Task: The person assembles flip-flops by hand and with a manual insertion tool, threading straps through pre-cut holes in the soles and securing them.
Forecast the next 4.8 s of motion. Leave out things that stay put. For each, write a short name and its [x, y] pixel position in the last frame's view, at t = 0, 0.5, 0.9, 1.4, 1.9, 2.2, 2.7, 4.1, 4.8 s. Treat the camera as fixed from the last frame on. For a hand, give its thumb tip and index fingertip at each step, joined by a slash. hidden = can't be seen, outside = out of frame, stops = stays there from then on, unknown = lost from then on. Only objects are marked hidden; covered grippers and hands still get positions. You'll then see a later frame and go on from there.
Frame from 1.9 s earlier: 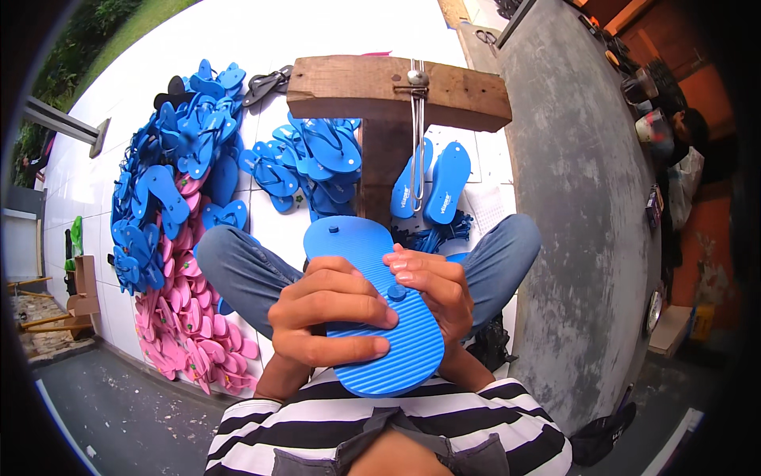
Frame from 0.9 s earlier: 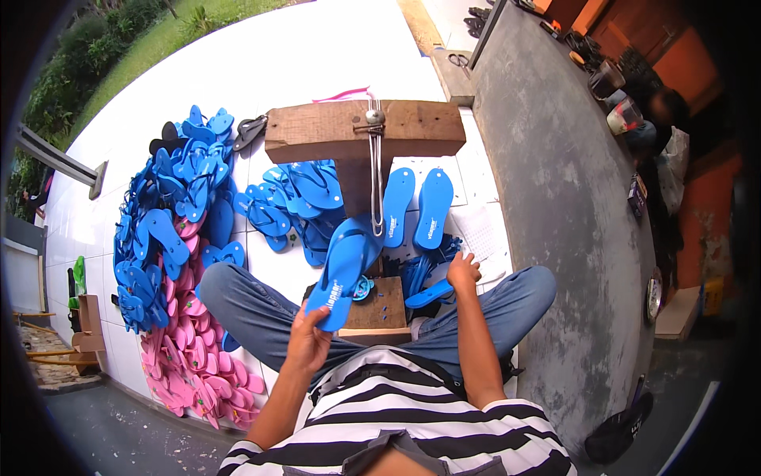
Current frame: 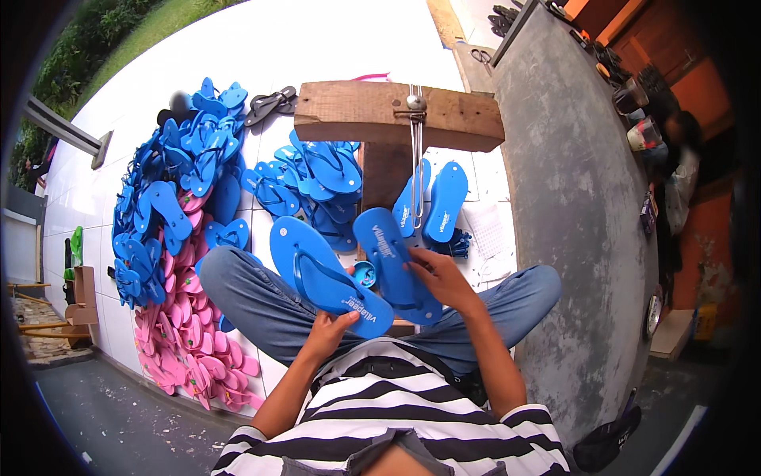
blue flip-flop: [326, 276] [290, 241] [298, 215] [359, 217] [328, 235] [280, 154] hidden hidden hidden
blue flip-flop: [397, 267] [380, 269] [355, 279] [357, 258] [326, 241] [276, 166] stops
blue flip-flop sole: [411, 196] [411, 196] [411, 196] [411, 196] [411, 196] [411, 196] [413, 197] [417, 235] [415, 152]
left hand: [353, 311]/[351, 283] [310, 262]/[310, 247] [301, 263]/[317, 245] [331, 277]/[354, 262] [345, 266]/[332, 251] [278, 188]/[277, 181] [283, 192]/[284, 190] [411, 280]/[395, 249] [423, 122]/[398, 65]
right hand: [410, 268]/[404, 254] [416, 298]/[413, 290] [410, 300]/[412, 290] [400, 286]/[395, 284] [367, 265]/[370, 254] [372, 276]/[371, 266] [404, 222]/[418, 212] [423, 266]/[445, 246] [429, 151]/[460, 165]

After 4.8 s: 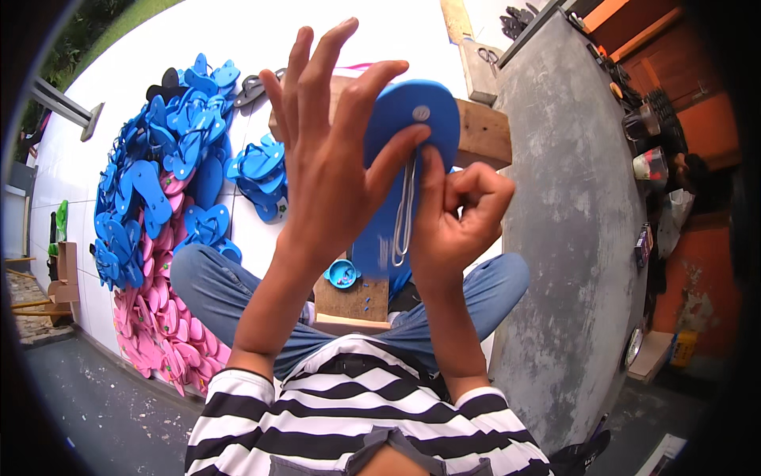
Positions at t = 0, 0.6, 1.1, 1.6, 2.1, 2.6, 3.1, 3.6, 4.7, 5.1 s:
blue flip-flop sole: [402, 167] [355, 142] stops
blue flip-flop sole: [435, 196] [435, 193] [402, 290] [404, 306] [409, 273] [409, 262] [410, 165] [405, 158] stops
left hand: [416, 126]/[392, 58] [383, 263]/[377, 240] [395, 272]/[392, 266] [386, 306]/[383, 287] [378, 294]/[378, 279] [394, 274]/[374, 232] [388, 146]/[340, 99] [351, 236]/[345, 216] [351, 278]/[349, 244] [349, 286]/[352, 249]
right hand: [420, 160]/[454, 180] [417, 220]/[448, 209] [391, 330]/[444, 298] [415, 314]/[431, 286] [406, 297]/[426, 283] [405, 279]/[441, 236] [416, 167]/[502, 140] [366, 243]/[369, 226] [375, 279]/[366, 252] [424, 278]/[425, 219]

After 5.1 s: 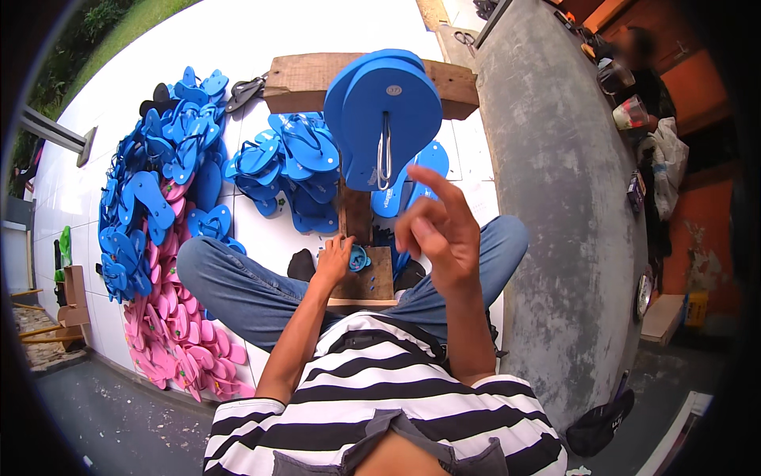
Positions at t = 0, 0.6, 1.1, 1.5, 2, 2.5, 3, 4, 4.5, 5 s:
blue flip-flop strap: hidden hidden hidden hidden hidden [437, 229] [441, 236] [507, 234] [496, 256] [567, 247]
blue flip-flop strap: hidden hidden hidden hidden hidden hidden hidden [429, 235] [363, 278] [326, 279]
left hand: [353, 274]/[353, 237] [358, 274]/[355, 238] [341, 254]/[344, 240] [351, 274]/[347, 240] [374, 240]/[376, 219] [400, 263]/[403, 233] [397, 268]/[399, 258] [420, 243]/[415, 216] [420, 293]/[411, 298] [385, 294]/[380, 301]
right hand: [416, 225]/[410, 168] [392, 187]/[378, 145] [397, 198]/[398, 167] [354, 232]/[369, 216] [398, 244]/[421, 239] [427, 229]/[445, 225] [450, 234]/[457, 225] [519, 230]/[493, 230] [546, 223]/[522, 229] [606, 216]/[582, 221]

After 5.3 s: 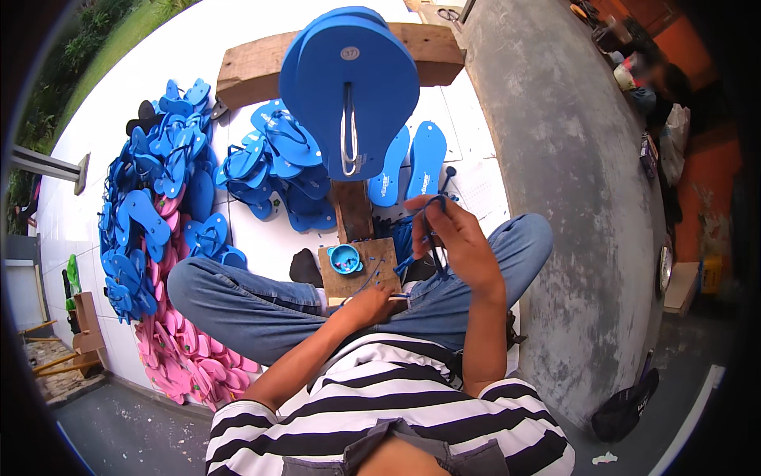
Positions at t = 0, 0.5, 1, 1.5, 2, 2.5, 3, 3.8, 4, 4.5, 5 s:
blue flip-flop sole: [354, 96] [354, 96] [354, 96] [354, 96] [354, 96] [354, 96] [356, 101] [358, 112] [362, 113] [367, 148] [343, 236]
blue flip-flop strap: [435, 226] [376, 205] [327, 225] [334, 223] [361, 236] [400, 200] [386, 185] [398, 171] [379, 181] [368, 172] [356, 273]
left hand: [396, 303]/[392, 295] [387, 240]/[381, 221] [341, 226]/[340, 216] [321, 206]/[332, 201] [374, 248]/[372, 243] [370, 235]/[366, 213] [293, 88]/[288, 38] [339, 99]/[324, 67] [339, 96]/[328, 68] [341, 141]/[328, 106] [326, 254]/[305, 229]
right hand: [433, 204]/[410, 207] [370, 210]/[361, 188] [355, 262]/[356, 252] [352, 239]/[350, 241] [357, 207]/[349, 205] [406, 204]/[413, 188] [371, 184]/[374, 165] [400, 150]/[424, 114] [386, 112]/[398, 76] [347, 177]/[377, 110] [352, 306]/[382, 263]

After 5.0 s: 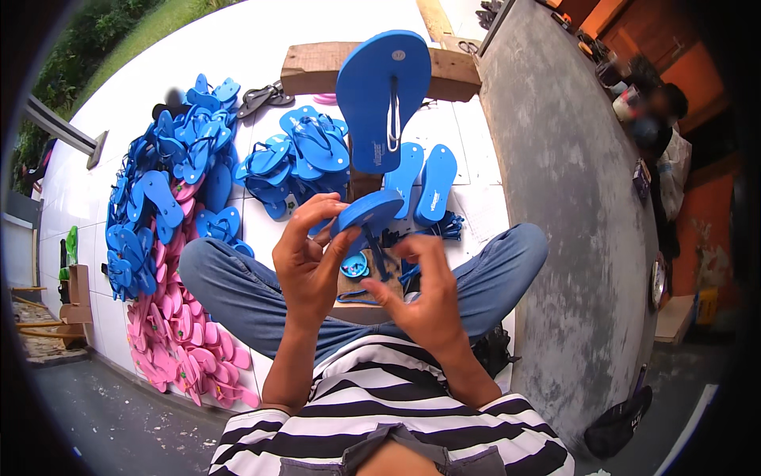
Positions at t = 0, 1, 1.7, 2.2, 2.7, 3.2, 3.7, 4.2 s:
blue flip-flop sole: [366, 220] [401, 212] [401, 193] [435, 158] [431, 161] [413, 118] [409, 111] [409, 111]
blue flip-flop strap: [376, 252] hidden hidden hidden hidden [403, 203] [398, 220] [383, 209]
left hand: [351, 230]/[337, 205] [347, 242]/[314, 213] [385, 191]/[359, 159] [398, 166]/[383, 122] [393, 163]/[378, 122] [380, 130]/[364, 127] [392, 255]/[391, 247] [330, 224]/[332, 216]
right hand: [367, 286]/[399, 248] [435, 208]/[405, 190] [397, 193]/[422, 162] [406, 186]/[440, 154] [408, 178]/[439, 140] [402, 138]/[469, 118] [399, 243]/[399, 233] [428, 237]/[427, 235]

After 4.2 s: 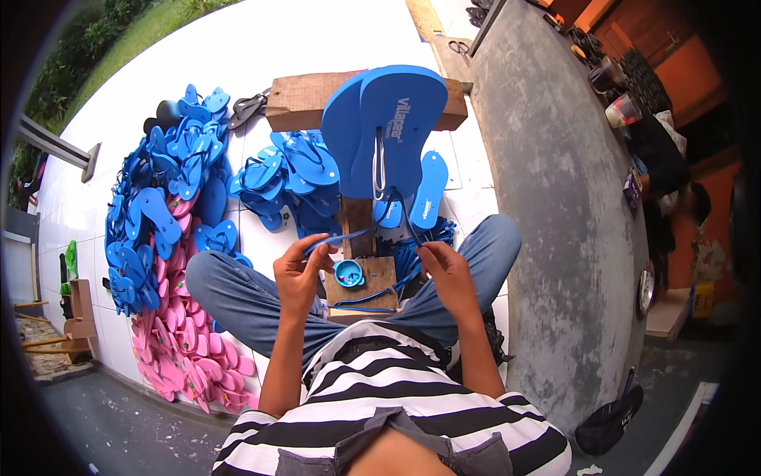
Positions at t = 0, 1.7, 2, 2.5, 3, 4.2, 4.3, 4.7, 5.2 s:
blue flip-flop sole: [398, 133] [396, 149] [393, 160] [392, 176] [373, 274] [365, 235] [363, 230] [364, 211] [361, 137]
blue flip-flop strap: [375, 228] [388, 224] [387, 222] [360, 291] [354, 296] hidden hidden hidden [345, 227]
left hand: [324, 248]/[326, 239] [379, 148]/[363, 121] [362, 163]/[367, 134] [382, 169]/[396, 159] [368, 241]/[362, 247] [390, 269]/[339, 234] [390, 261]/[334, 225] [398, 201]/[328, 150] [340, 157]/[293, 123]
right hand: [418, 254]/[417, 251] [392, 186]/[393, 180] [419, 178]/[438, 141] [383, 174]/[380, 154] [376, 268]/[399, 252] [390, 236]/[405, 220] [389, 232]/[406, 218] [390, 213]/[406, 200] [378, 176]/[403, 172]

